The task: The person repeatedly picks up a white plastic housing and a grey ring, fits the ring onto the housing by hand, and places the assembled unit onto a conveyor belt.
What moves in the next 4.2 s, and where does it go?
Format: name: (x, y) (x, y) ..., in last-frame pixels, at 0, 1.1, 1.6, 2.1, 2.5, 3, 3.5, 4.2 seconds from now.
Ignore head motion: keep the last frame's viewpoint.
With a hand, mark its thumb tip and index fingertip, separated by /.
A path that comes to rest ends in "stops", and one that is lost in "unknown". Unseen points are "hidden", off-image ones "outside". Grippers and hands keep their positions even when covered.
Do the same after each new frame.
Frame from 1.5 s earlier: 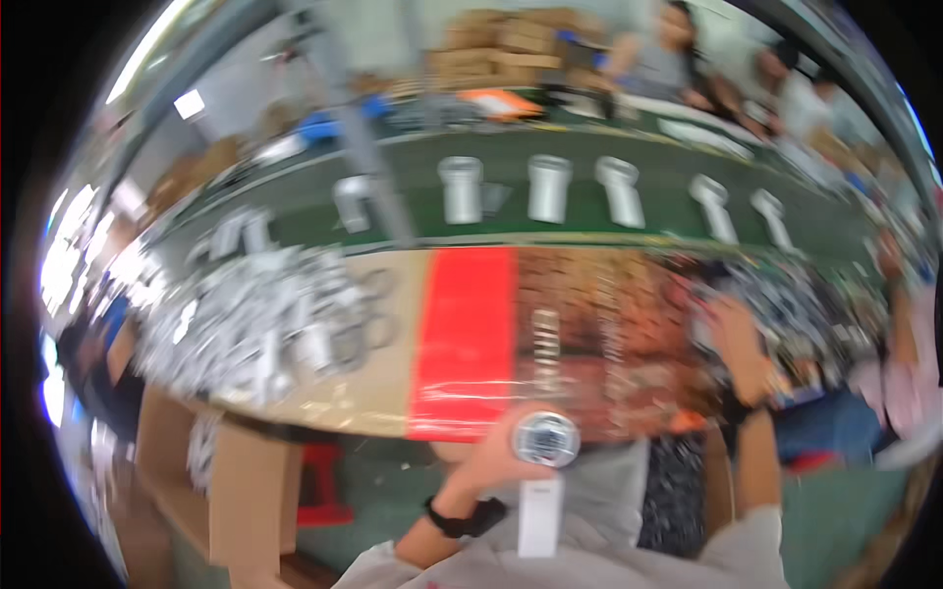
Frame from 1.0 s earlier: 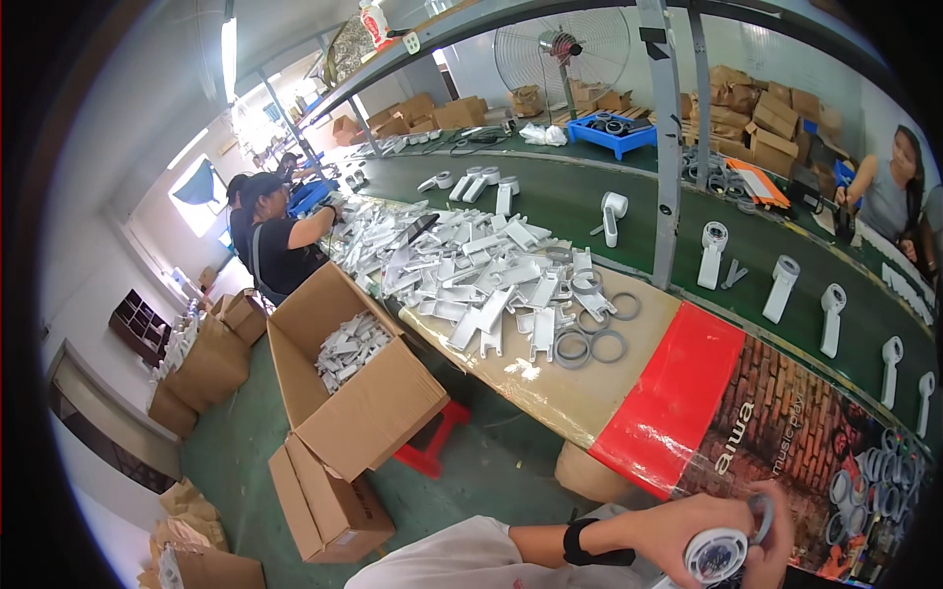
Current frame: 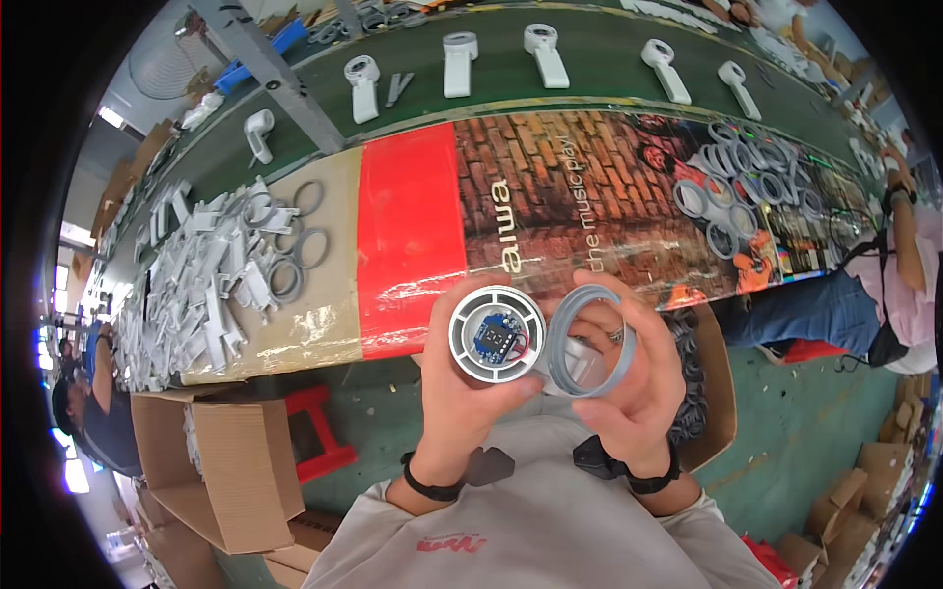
white plastic fan housing: (516, 340) (530, 348) (574, 371) (466, 275) (578, 61) (541, 53) stops
white plastic fan housing: (362, 88) (362, 88) (362, 88) (362, 88) (362, 88) (297, 106) (342, 44) (504, 328)
grey plastic ring: (591, 342) (593, 357) (583, 376) (428, 212) (573, 39) (540, 32) stops
left hand: (542, 381)/(488, 282) (561, 386)/(496, 284) (566, 372)/(583, 295) (419, 226)/(395, 185) (391, 327)/(364, 297) (390, 333)/(379, 317) (379, 323)/(369, 305) (476, 300)/(460, 239)
right hand: (566, 418)/(606, 301) (553, 416)/(583, 358) (564, 335)/(548, 257) (534, 309)/(508, 301) (598, 91)/(606, 73) (340, 115)/(336, 102) (374, 75)/(366, 63) (673, 237)/(669, 181)

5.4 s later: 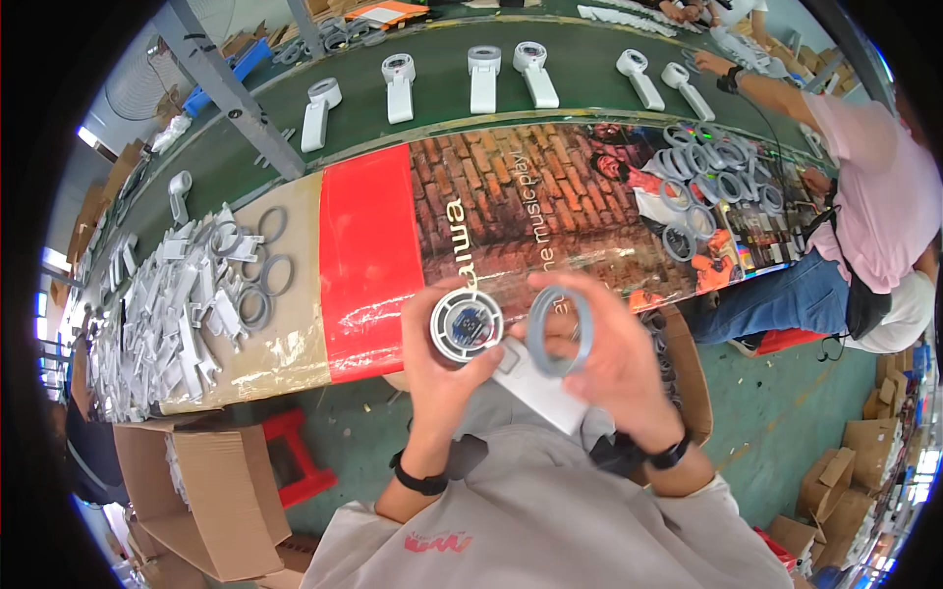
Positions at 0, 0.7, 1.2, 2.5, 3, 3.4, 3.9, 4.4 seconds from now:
white plastic fan housing: (498, 353) (492, 350) (497, 359) (496, 356) (513, 356) (507, 358) (504, 353) (544, 381)
grey plastic ring: (560, 330) (552, 354) (560, 374) (510, 359) (573, 360) (570, 373) (562, 367) (553, 376)
left hand: (499, 350)/(447, 290) (516, 388)/(451, 301) (524, 399)/(464, 312) (534, 358)/(486, 314) (536, 405)/(497, 310) (537, 410)/(483, 311) (536, 397)/(477, 311) (543, 380)/(546, 319)
right hand: (558, 364)/(559, 268) (530, 423)/(564, 340) (526, 440)/(564, 343) (517, 414)/(504, 344) (536, 418)/(566, 331) (530, 438)/(585, 354) (523, 424)/(560, 356) (522, 370)/(506, 290)

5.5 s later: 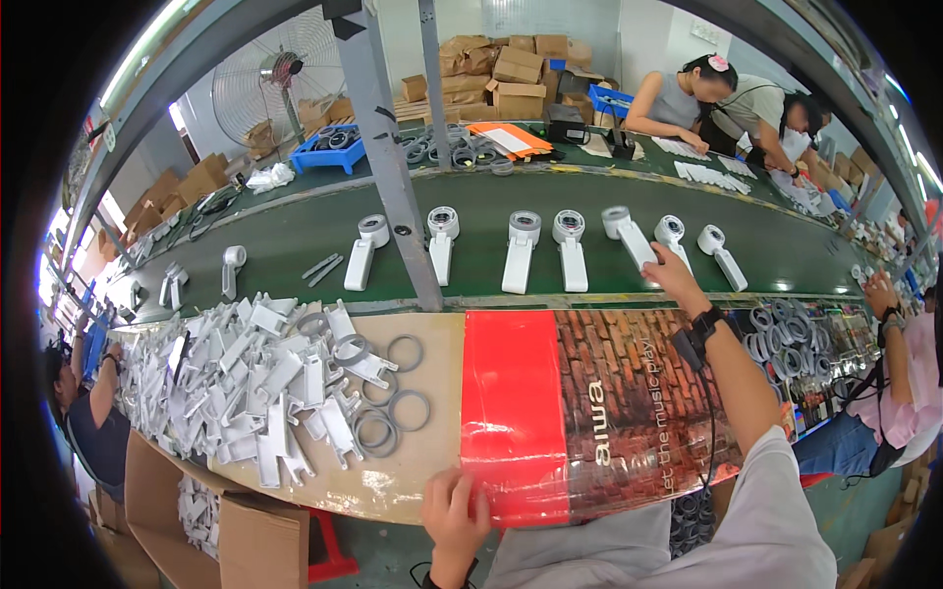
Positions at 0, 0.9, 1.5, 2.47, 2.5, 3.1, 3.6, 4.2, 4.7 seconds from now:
white plastic fan housing: (441, 243) (451, 237) (478, 218) (638, 496) (647, 491) (638, 516) (636, 519) (645, 519) (618, 499)
grey plastic ring: hidden hidden hidden (754, 425) (756, 447) (709, 512) (691, 528) (657, 521) (599, 458)
left hand: (476, 491)/(467, 473) (487, 487)/(486, 480) (481, 483)/(478, 475) (640, 501)/(606, 441) (649, 498)/(616, 439) (647, 537)/(611, 469) (653, 543)/(620, 475) (650, 520)/(658, 490) (635, 492)/(598, 442)
right hand: (641, 266)/(644, 247) (437, 260)/(430, 249) (449, 229)/(449, 217) (773, 418)/(758, 404) (777, 444)/(755, 418) (673, 557)/(740, 499) (659, 567)/(700, 514) (640, 558)/(666, 509) (647, 504)/(611, 500)

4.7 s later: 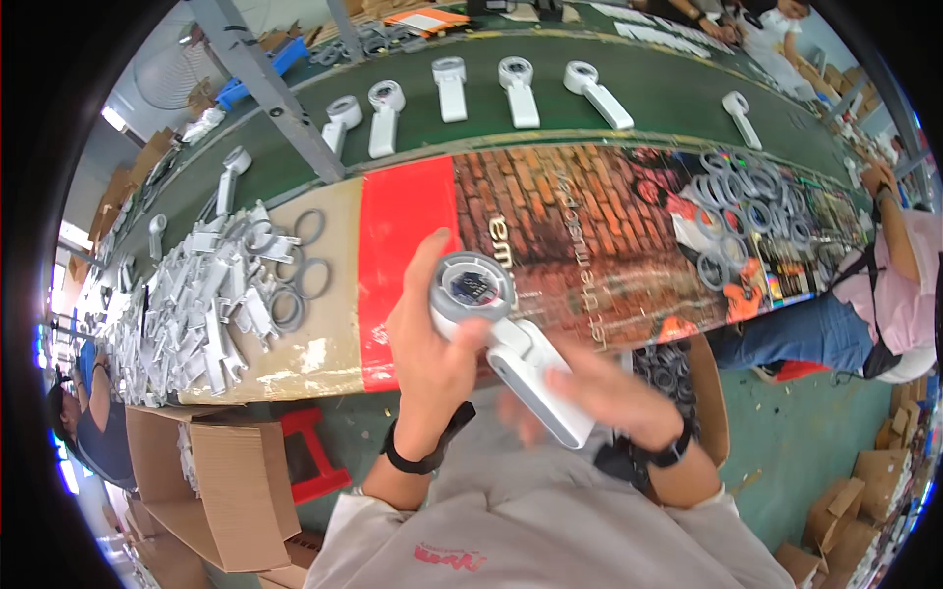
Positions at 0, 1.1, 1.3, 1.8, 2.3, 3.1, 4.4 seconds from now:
white plastic fan housing: (508, 342) (408, 394) (439, 416) (487, 331) (501, 349) (387, 281) (572, 57)
grey plastic ring: (473, 286) (446, 319) (474, 335) (534, 411) (503, 441) hidden (566, 46)
left hand: (513, 326)/(472, 266) (402, 314)/(458, 296) (400, 342)/(468, 311) (473, 317)/(510, 313) (498, 406)/(507, 358) (368, 331)/(359, 325) (364, 357)/(357, 346)
right hand: (549, 351)/(511, 347) (444, 397)/(449, 306) (454, 398)/(464, 308) (487, 400)/(450, 304) (527, 303)/(469, 306) (635, 350)/(642, 303) (571, 95)/(573, 74)

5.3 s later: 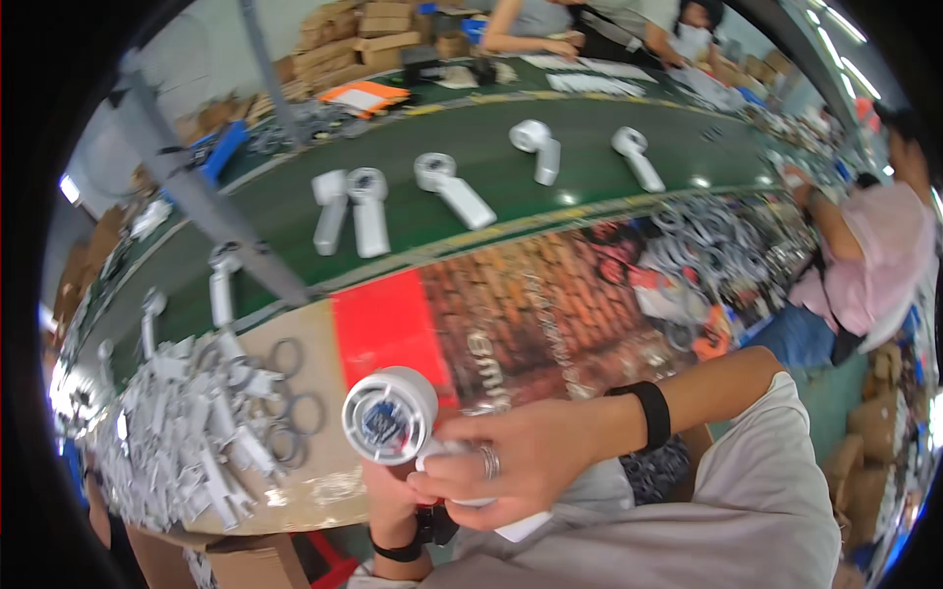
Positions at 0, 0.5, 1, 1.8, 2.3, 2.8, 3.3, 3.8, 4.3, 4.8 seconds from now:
white plastic fan housing: (427, 445) (622, 491) (611, 507) (515, 495) (525, 508) (529, 520) (552, 506) (553, 498) (502, 523) (426, 228)
grey plastic ring: hidden (626, 457) (651, 368) (577, 502) (581, 530) (569, 541) (566, 510) (566, 498) (507, 467) (406, 202)
left hand: (438, 473)/(374, 384) (578, 521)/(551, 424) (569, 513)/(570, 437) (540, 504)/(467, 433) (553, 512)/(480, 450) (553, 493)/(494, 470) (559, 481)/(557, 446) (565, 484)/(554, 429) (450, 417)/(494, 401) (330, 471)/(291, 446)
right hand: (474, 485)/(460, 481) (637, 450)/(620, 444) (641, 348)/(636, 348) (573, 519)/(585, 451) (563, 547)/(588, 483) (554, 540)/(559, 510) (539, 448)/(512, 437) (545, 418)/(516, 422) (512, 483)/(497, 449) (441, 246)/(446, 251)

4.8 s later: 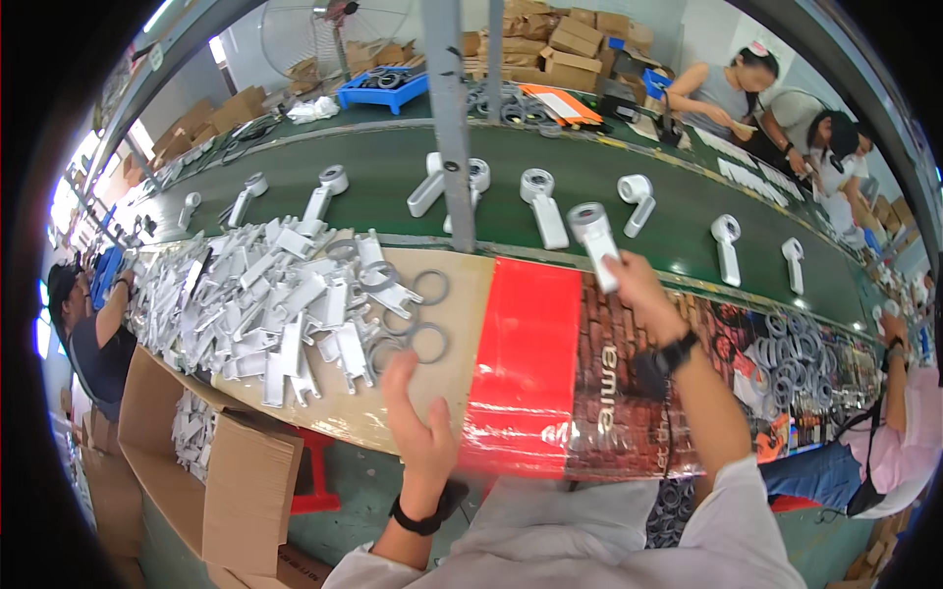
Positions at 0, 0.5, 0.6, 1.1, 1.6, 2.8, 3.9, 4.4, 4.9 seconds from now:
white plastic fan housing: (595, 244) (560, 190) stops
white plastic fan housing: (471, 188) (439, 211) (444, 209) (534, 385) (666, 466) (614, 470) (616, 478) (648, 498) (576, 462)
grey plastic ring: (586, 216) (558, 168) stops
grey plastic ring: hidden hidden hidden hidden (762, 345) (657, 490) (650, 490) (645, 495) (554, 410)
left hand: (434, 400)/(408, 363) (431, 434)/(425, 420) (430, 434)/(427, 422) (536, 398)/(463, 325) (663, 461)/(633, 397) (617, 498)/(594, 419) (622, 495)/(612, 439) (630, 499)/(667, 456) (563, 419)/(553, 382)
right hand: (595, 265)/(593, 271) (433, 220)/(436, 206) (433, 218)/(439, 201) (555, 432)/(536, 402) (758, 360)/(759, 332) (622, 523)/(674, 452) (624, 521)/(668, 460) (646, 465)/(625, 424) (596, 492)/(561, 480)

